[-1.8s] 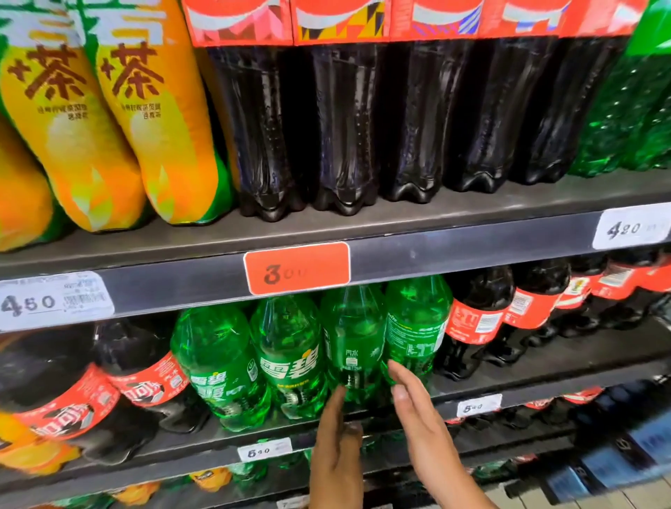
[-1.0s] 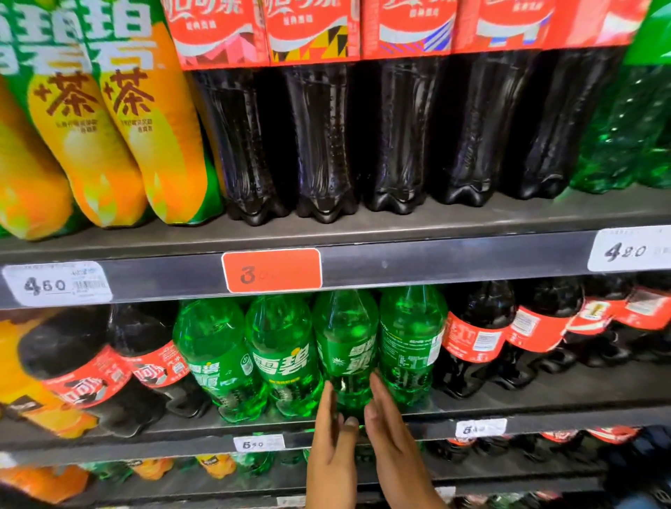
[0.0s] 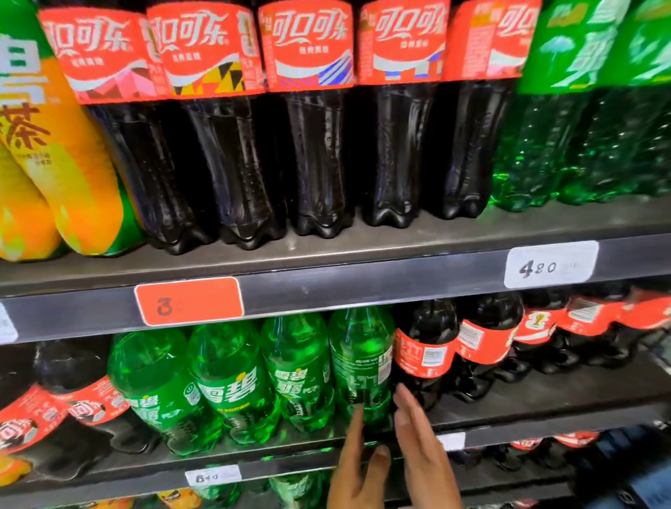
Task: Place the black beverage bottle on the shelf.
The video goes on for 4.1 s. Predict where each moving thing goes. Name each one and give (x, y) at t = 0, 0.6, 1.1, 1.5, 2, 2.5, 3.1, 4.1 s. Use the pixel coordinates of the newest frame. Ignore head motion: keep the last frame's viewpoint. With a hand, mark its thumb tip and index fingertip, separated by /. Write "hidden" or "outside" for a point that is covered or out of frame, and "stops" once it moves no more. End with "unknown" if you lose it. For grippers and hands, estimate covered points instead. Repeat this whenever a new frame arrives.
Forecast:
left hand: (378, 450)/(362, 403) (376, 442)/(365, 399) (375, 433)/(365, 401) (382, 448)/(376, 409) (375, 438)/(364, 401) (386, 446)/(389, 419) (429, 415)/(412, 379) (448, 429)/(422, 391)
right hand: (390, 418)/(389, 387) (393, 404)/(384, 374) (390, 416)/(385, 382) (402, 407)/(392, 377) (399, 405)/(393, 373) (421, 422)/(415, 406) (445, 428)/(432, 394) (460, 401)/(447, 369)

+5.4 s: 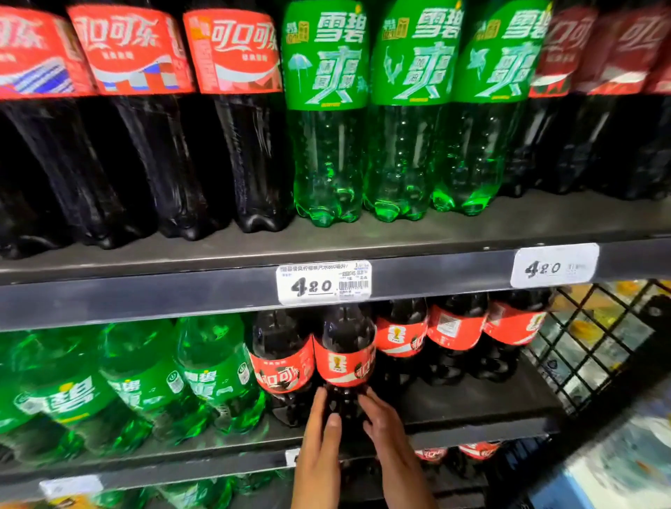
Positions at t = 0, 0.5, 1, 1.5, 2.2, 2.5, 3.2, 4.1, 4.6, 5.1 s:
red-label cola bottle: (401, 338) (401, 338) (401, 338) (397, 340) (402, 358) (405, 369) (403, 351) stops
red-label cola bottle: (454, 331) (454, 331) (454, 331) (454, 331) (454, 331) (454, 331) (454, 331) (456, 331) (482, 350) (475, 349)
left hand: (338, 415)/(330, 384) (336, 409)/(323, 380) (349, 426)/(338, 394) (412, 409)/(387, 373) (359, 371)/(345, 321) (363, 368)/(346, 320) (441, 457)/(426, 391) (480, 422)/(468, 367) (498, 441)/(481, 378) (490, 487)/(479, 424)
right hand: (361, 415)/(354, 395) (370, 420)/(363, 386) (376, 411)/(370, 382) (409, 297)/(411, 286) (412, 308)/(400, 295) (425, 312)/(416, 329) (400, 298)/(422, 324) (471, 303)/(474, 292) (475, 275)/(468, 258) (471, 283)/(471, 251)

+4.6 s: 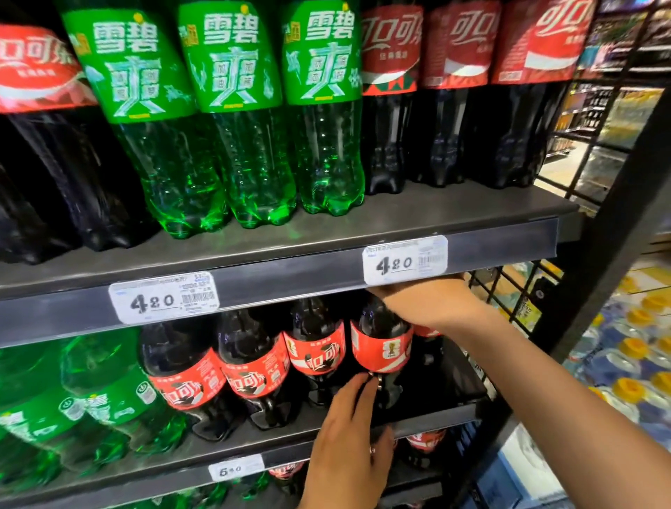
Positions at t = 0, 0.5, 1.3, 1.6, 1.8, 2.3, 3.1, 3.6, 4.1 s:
red-label cola bottle: (426, 341) (426, 341) (426, 341) (434, 317) (435, 317) (435, 328) stops
left hand: (398, 435)/(384, 373) (401, 480)/(396, 419) (392, 428)/(364, 377) (400, 424)/(387, 387) (406, 424)/(393, 386) (443, 408)/(409, 359) (406, 420)/(381, 376) (406, 414)/(377, 371) outside
right hand: (367, 272)/(368, 255) (356, 281)/(367, 248) (424, 362)/(420, 339) (411, 340)/(433, 312) (407, 340)/(440, 312) (419, 368)/(440, 334) (420, 372)/(440, 335) (419, 373)/(440, 333) (439, 503)/(433, 484)

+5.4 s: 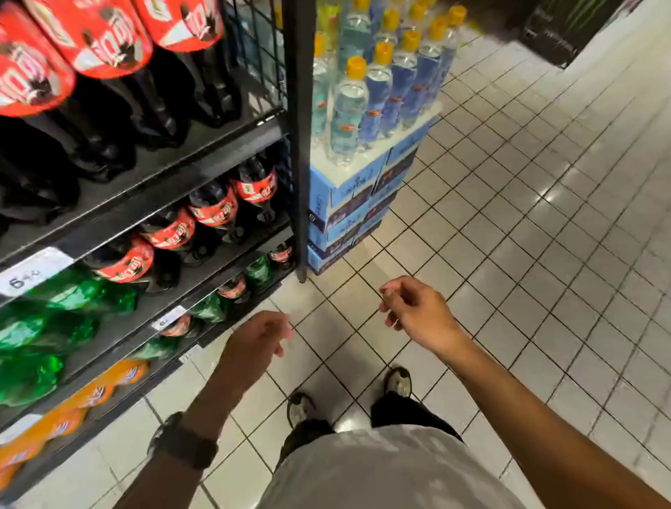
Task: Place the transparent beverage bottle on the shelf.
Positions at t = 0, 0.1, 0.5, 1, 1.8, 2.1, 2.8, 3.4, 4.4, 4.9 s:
left hand: (284, 325)/(291, 324) (320, 319)/(325, 318) (483, 311)/(491, 316) (570, 244)/(575, 246) outside outside outside outside outside outside
right hand: (389, 291)/(383, 296) (423, 294)/(414, 298) (541, 283)/(533, 292) (656, 230)/(644, 228) outside outside outside outside outside outside

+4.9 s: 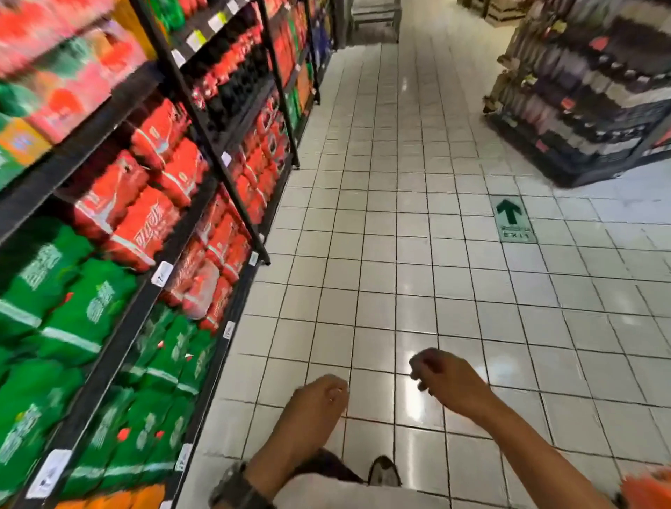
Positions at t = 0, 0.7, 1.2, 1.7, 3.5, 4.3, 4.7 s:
large red-label cola bottle: hidden (214, 80) (214, 80) (214, 80) hidden hidden (208, 93)
left hand: (345, 390)/(354, 389) (315, 174)/(320, 169) (350, 119)/(352, 124) (296, 92)/(297, 92) unknown
right hand: (413, 363)/(411, 372) (386, 158)/(383, 160) (403, 133)/(402, 136) (312, 66)/(315, 71) unknown

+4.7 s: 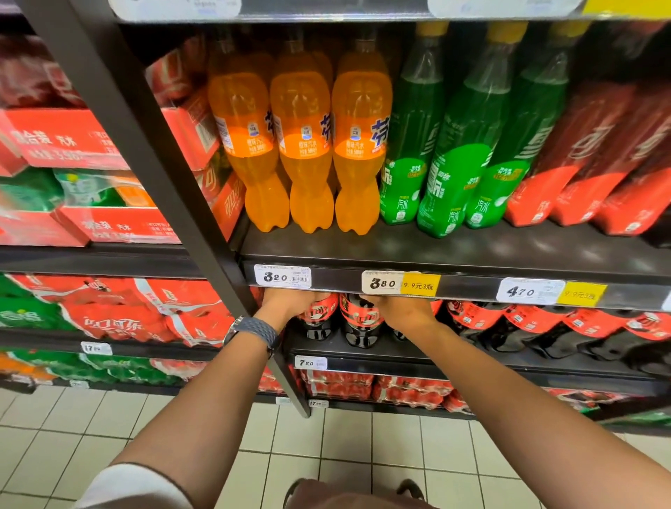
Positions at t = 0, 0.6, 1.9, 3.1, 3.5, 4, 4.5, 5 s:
large red-label cola bottle: (432, 309) (432, 309) (424, 320) stops
large red-label cola bottle: (472, 319) (472, 319) (472, 319) (483, 323) (489, 327) (484, 326) (480, 325) (475, 324)
left hand: (330, 286)/(317, 269) (323, 341)/(307, 307) (413, 345)/(399, 313) (487, 351)/(459, 308) (496, 360)/(483, 323) (509, 373)/(494, 331) (498, 361)/(473, 320) (474, 400)/(486, 399)
right hand: (365, 287)/(371, 283) (376, 336)/(379, 297) (446, 330)/(446, 312) (513, 346)/(510, 319) (525, 359)/(518, 341) (521, 315)/(507, 305) (523, 313)/(498, 308) (529, 436)/(520, 441)

